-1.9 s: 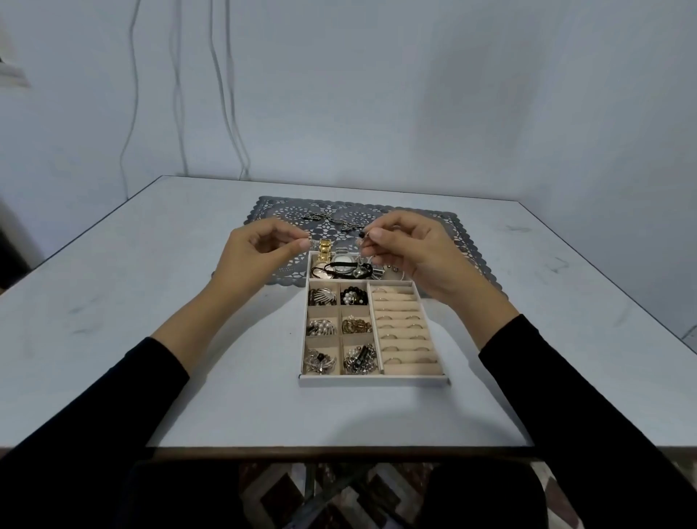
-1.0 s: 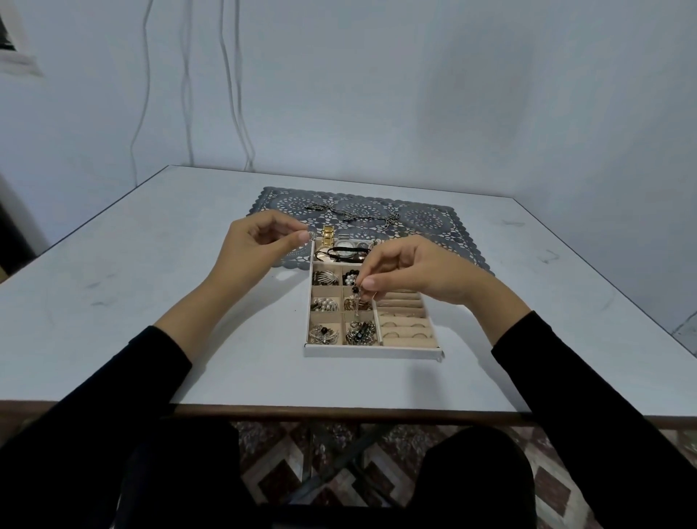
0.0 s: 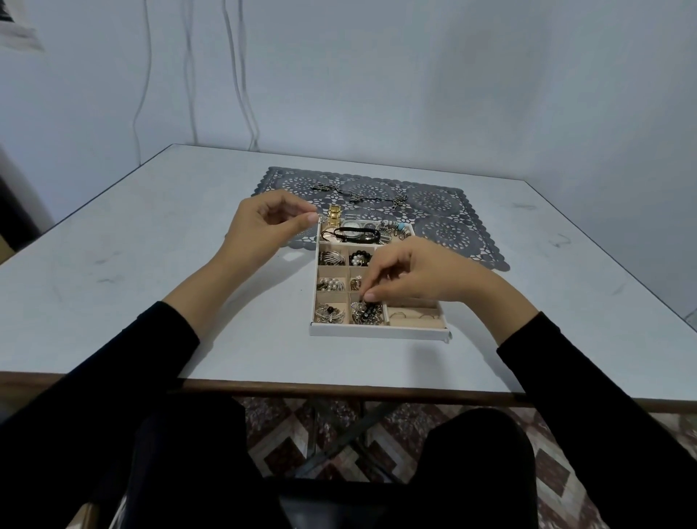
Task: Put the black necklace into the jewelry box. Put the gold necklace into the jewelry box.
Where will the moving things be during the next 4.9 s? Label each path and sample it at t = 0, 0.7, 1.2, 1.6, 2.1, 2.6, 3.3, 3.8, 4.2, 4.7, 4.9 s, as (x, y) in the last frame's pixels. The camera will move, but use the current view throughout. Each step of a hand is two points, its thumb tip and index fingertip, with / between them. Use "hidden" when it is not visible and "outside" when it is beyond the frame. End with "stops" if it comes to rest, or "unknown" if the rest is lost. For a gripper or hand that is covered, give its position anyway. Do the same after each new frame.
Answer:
silver heart earring: (321, 221) (322, 224) (325, 233) (336, 249) (338, 285) (337, 305) stops
left hand: (316, 218)/(314, 210) (318, 220)/(316, 213) (323, 228)/(322, 223) (332, 247)/(331, 239) (333, 281)/(338, 273) (341, 298)/(349, 295) (322, 225)/(329, 225) (312, 205)/(316, 195) (331, 203)/(336, 191) (352, 197)/(359, 189) (340, 194)/(346, 188)
right hand: (364, 296)/(359, 290) (370, 295)/(363, 289) (419, 244)/(412, 233) (436, 256)/(435, 250) (438, 258)/(436, 264) (437, 258)/(437, 267) (440, 245)/(435, 247) (424, 223)/(421, 211) (397, 206)/(391, 200) (388, 199)/(385, 195) (402, 200)/(393, 198)

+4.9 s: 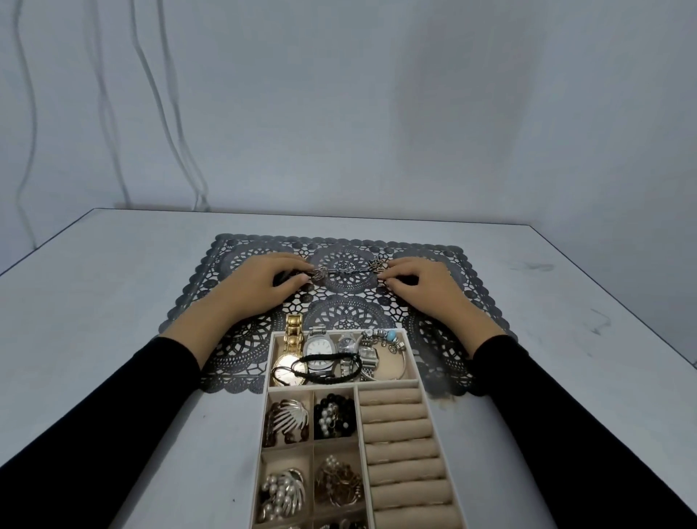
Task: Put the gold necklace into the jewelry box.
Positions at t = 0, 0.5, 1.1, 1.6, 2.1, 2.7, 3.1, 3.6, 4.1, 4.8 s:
left hand: (306, 277)/(315, 265) (312, 277)/(321, 262) (303, 263)/(307, 261) (292, 247)/(294, 247) (266, 257)/(274, 262) (269, 260)/(269, 255) (255, 256)/(259, 260) (314, 251)/(317, 248) (340, 269)/(337, 261) (299, 264)/(306, 256)
right hand: (389, 278)/(377, 275) (395, 274)/(396, 268) (409, 268)/(405, 271) (409, 260)/(404, 259) (418, 262)/(412, 261) (407, 262)/(398, 262) (408, 261)/(398, 260) (377, 263)/(374, 254) (345, 280)/(342, 269) (376, 276)/(374, 275)

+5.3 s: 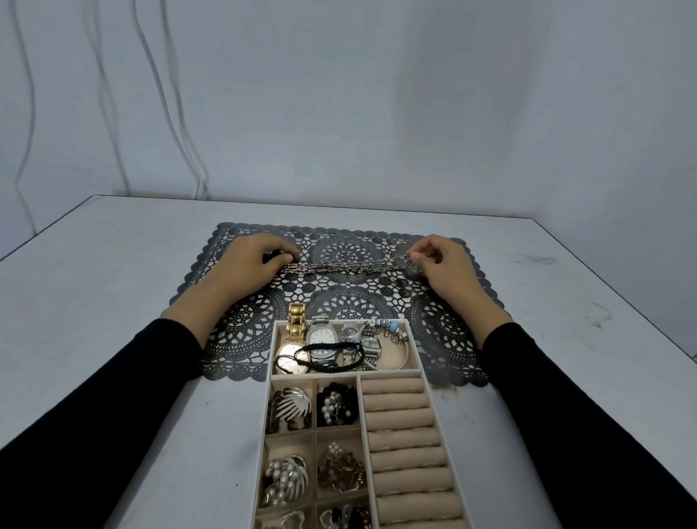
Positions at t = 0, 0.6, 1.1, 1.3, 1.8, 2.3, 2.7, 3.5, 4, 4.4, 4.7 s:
metal link chain necklace: (348, 268) (353, 269) (350, 266) (349, 265) (345, 265) (343, 264) (345, 264) (348, 273) (356, 366) (369, 441) (365, 471)
left hand: (291, 255)/(300, 252) (290, 262)/(290, 256) (276, 259)/(278, 256) (272, 257)/(275, 257) (275, 256)/(278, 253) (276, 252)/(279, 247) (276, 253)/(276, 248) (261, 244)/(262, 241) (262, 255)/(264, 250) (280, 291)/(285, 281) (297, 311)/(304, 303)
right hand: (413, 252)/(410, 254) (418, 258)/(416, 256) (422, 259)/(421, 251) (427, 259)/(423, 254) (408, 259)/(403, 249) (406, 262)/(406, 263) (415, 260)/(414, 261) (443, 243)/(440, 242) (460, 242)/(460, 240) (449, 265)/(450, 264) (420, 290)/(420, 284)

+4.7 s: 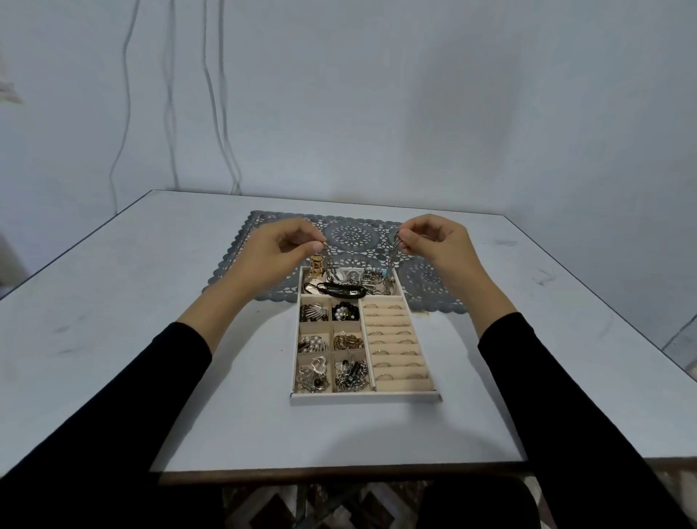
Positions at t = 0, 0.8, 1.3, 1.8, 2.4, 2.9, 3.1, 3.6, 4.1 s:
white compartment jewelry box: (359, 333) (359, 333) (359, 333) (359, 333) (359, 333) (360, 330) (359, 328) (355, 300) (354, 298)
metal link chain necklace: (363, 278) (363, 287) (364, 287) (364, 294) (372, 294) stops
left hand: (320, 246)/(325, 240) (308, 277)/(313, 273) (318, 276)/(323, 269) (314, 277)/(320, 265) (310, 296)/(307, 267) (307, 304)/(303, 276) (306, 303)/(302, 274) (307, 275)/(307, 253) (305, 275)/(310, 258)
right hand: (401, 236)/(400, 232) (388, 280)/(385, 274) (389, 280)/(381, 274) (389, 285)/(384, 276) (403, 294)/(406, 271) (402, 300)/(398, 279) (401, 298)/(398, 278) (394, 273)/(391, 259) (394, 273)/(387, 265)

